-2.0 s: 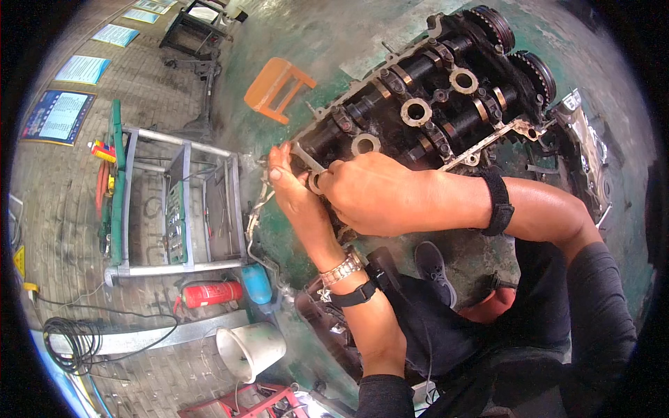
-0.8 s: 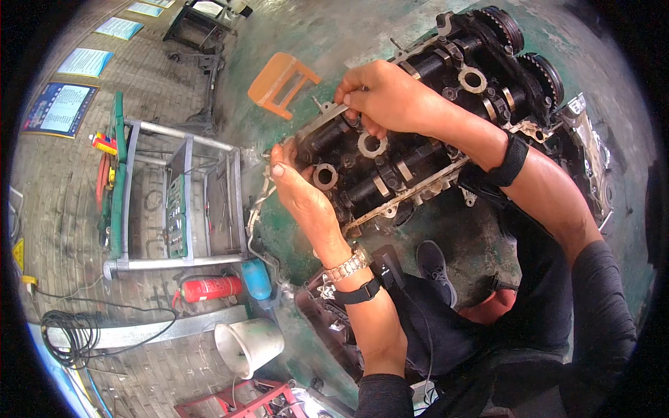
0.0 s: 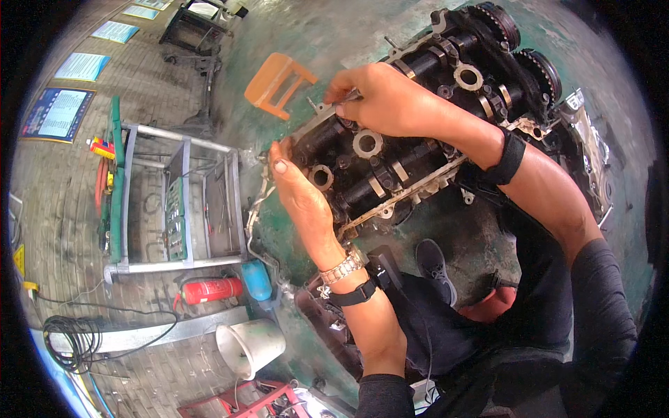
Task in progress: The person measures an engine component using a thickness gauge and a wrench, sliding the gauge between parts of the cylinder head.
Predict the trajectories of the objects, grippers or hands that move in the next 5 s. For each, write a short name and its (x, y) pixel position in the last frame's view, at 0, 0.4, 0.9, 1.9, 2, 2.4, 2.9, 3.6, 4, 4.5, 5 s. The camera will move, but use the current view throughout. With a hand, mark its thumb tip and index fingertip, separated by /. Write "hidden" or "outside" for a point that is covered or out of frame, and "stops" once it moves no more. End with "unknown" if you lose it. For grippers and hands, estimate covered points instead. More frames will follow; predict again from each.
silver metal wrench: (320, 119) (318, 124) (314, 151) (319, 120) (318, 120) (318, 115) (320, 115) (320, 131) (308, 148) (309, 161) (322, 109)
left hand: (277, 163)/(278, 143) (272, 165)/(278, 145) (268, 165)/(274, 143) (265, 172)/(274, 147) (266, 171)/(276, 146) (266, 172)/(275, 147) (269, 170)/(273, 146) (272, 165)/(275, 143) (272, 161)/(275, 143) (271, 164)/(274, 145) (264, 175)/(273, 148)
right hand: (343, 106)/(333, 97) (347, 116)/(337, 108) (348, 184)/(347, 174) (332, 104)/(335, 106) (333, 105)/(336, 109) (329, 97)/(329, 94) (333, 95)/(331, 91) (346, 119)/(341, 113) (342, 180)/(339, 162) (342, 212)/(335, 190) (332, 85)/(333, 90)

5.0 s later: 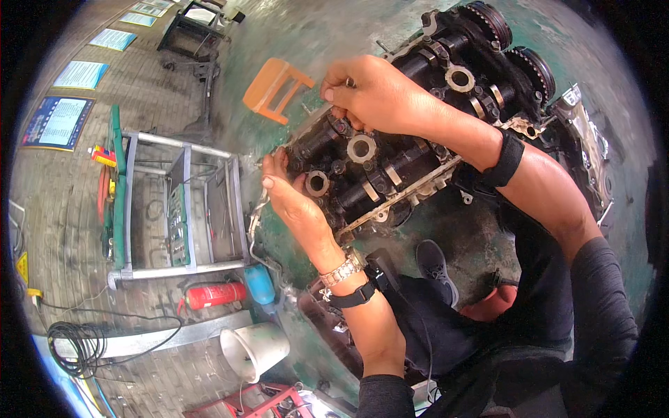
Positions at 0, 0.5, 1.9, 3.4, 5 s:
silver metal wrench: (316, 116) (314, 122) (310, 123) (307, 156) (312, 132)
left hand: (262, 181)/(271, 155) (263, 180)/(271, 154) (265, 174)/(275, 150) (276, 165)/(272, 149) (266, 177)/(271, 153)
right hand: (325, 91)/(326, 96) (325, 102)/(328, 110) (335, 108)/(330, 101) (355, 192)/(342, 177) (338, 119)/(333, 118)

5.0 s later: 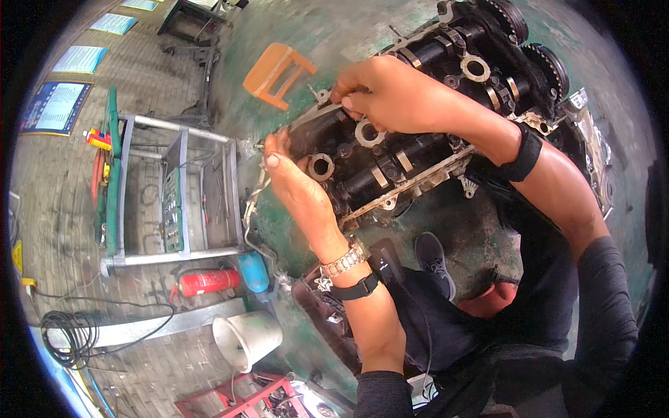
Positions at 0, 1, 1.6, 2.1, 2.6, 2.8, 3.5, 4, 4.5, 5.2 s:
silver metal wrench: (319, 113) (319, 132) (319, 146) (309, 157) (321, 103) stops
right hand: (348, 101)/(341, 100) (357, 151)/(355, 143) (359, 191)/(342, 167) (347, 208)/(336, 189) (346, 85)/(333, 80) (349, 81)/(336, 82) (348, 75)/(333, 73) (344, 73)/(331, 74) (343, 73)/(331, 75) (345, 83)/(339, 77)

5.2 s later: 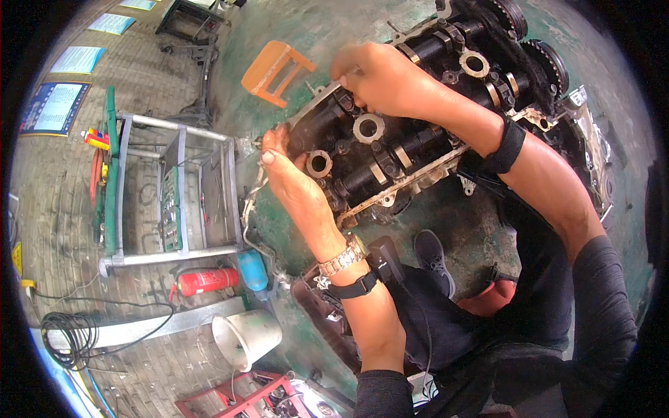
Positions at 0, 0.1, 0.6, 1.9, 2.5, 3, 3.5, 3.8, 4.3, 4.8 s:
silver metal wrench: (319, 99) (318, 101) (317, 106) (310, 142) (319, 94) (321, 97) (322, 96) (321, 98) (318, 100) (316, 102)
left hand: (260, 157)/(271, 131) (261, 156)/(271, 131) (262, 155)/(271, 129) (268, 145)/(272, 128) (264, 156)/(269, 132) (260, 156)/(270, 130) (262, 155)/(269, 129) stops
right hand: (342, 79)/(337, 73) (343, 78)/(338, 73) (345, 93)/(345, 87) (351, 187)/(341, 162) (345, 71)/(334, 70) (344, 77)/(337, 82) (347, 81)/(338, 75) (348, 76)/(340, 75) (348, 84)/(340, 76) (351, 84)/(341, 83)

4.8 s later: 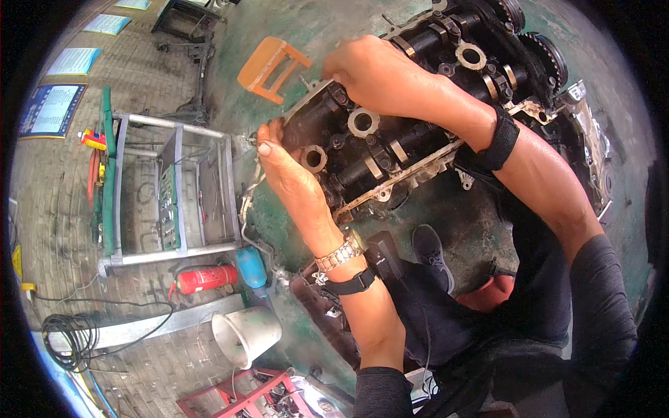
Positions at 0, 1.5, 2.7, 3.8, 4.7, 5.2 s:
silver metal wrench: (310, 96) (306, 114) (306, 138) (312, 94) stops
left hand: (258, 146)/(266, 123) (251, 146)/(263, 126) (245, 138)/(260, 124) (252, 152)/(264, 126) (256, 146)/(265, 124) (257, 147)/(265, 125)
right hand: (346, 78)/(335, 77) (352, 124)/(349, 113) (337, 186)/(333, 164) (330, 68)/(329, 74) (333, 68)/(332, 40) (334, 70)/(334, 48)

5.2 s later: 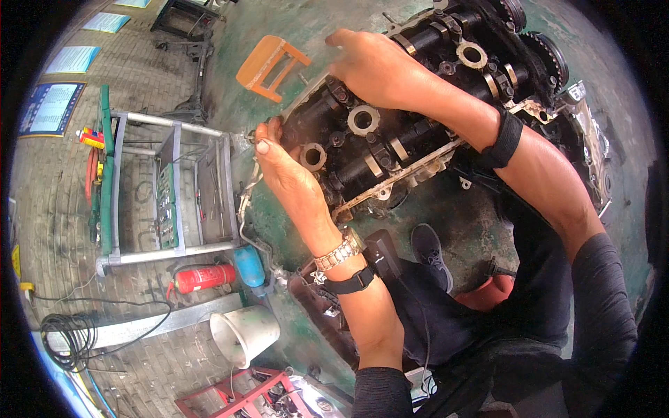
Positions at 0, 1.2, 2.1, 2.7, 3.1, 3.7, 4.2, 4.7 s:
silver metal wrench: (309, 90) (310, 94) (311, 106) (305, 118) (297, 123) (291, 117) (310, 92) (309, 94)
right hand: (334, 68)/(334, 46) (342, 81)/(348, 69) (340, 106)/(348, 92) (333, 135)/(336, 115) (338, 152)/(334, 135) (323, 141)/(327, 129) (334, 59)/(326, 62) (333, 64)/(327, 72)

